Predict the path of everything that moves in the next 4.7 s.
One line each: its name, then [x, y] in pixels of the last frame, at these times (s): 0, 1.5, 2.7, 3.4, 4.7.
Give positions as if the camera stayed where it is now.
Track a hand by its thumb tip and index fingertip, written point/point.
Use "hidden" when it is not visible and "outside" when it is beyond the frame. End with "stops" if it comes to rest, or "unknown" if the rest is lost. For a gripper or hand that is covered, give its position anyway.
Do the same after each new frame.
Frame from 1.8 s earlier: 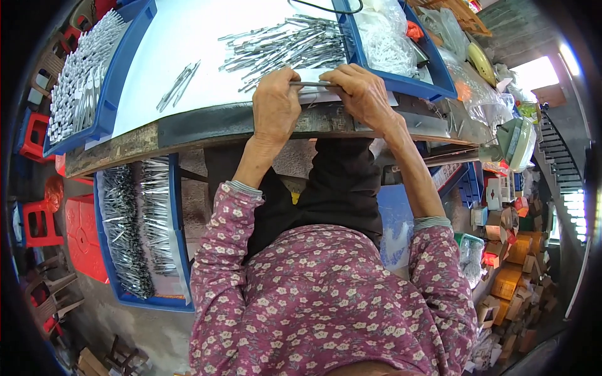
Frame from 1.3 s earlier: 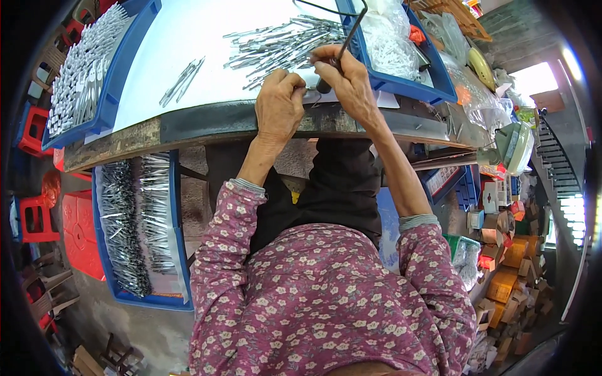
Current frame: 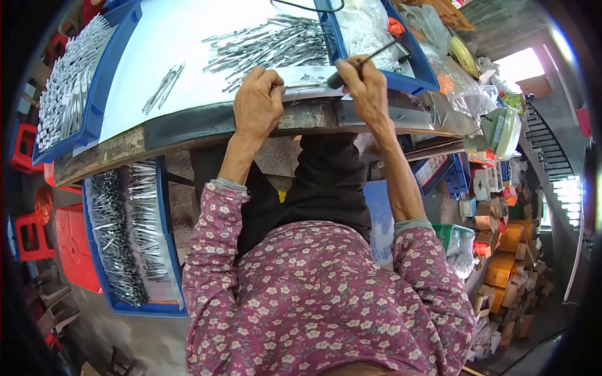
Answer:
slim silver metal piece: [299, 86] [169, 81] hidden hidden hidden
black corded hand tool: [342, 76] [362, 46] [359, 48] [358, 46] [361, 50]
left hand: [280, 87]/[279, 85] [168, 90]/[167, 89] [213, 74]/[213, 66] [213, 70]/[213, 68] [220, 69]/[217, 68]
right hand: [342, 63]/[345, 68] [361, 48]/[362, 43] [359, 49]/[363, 47] [358, 48]/[360, 45] [359, 53]/[366, 49]

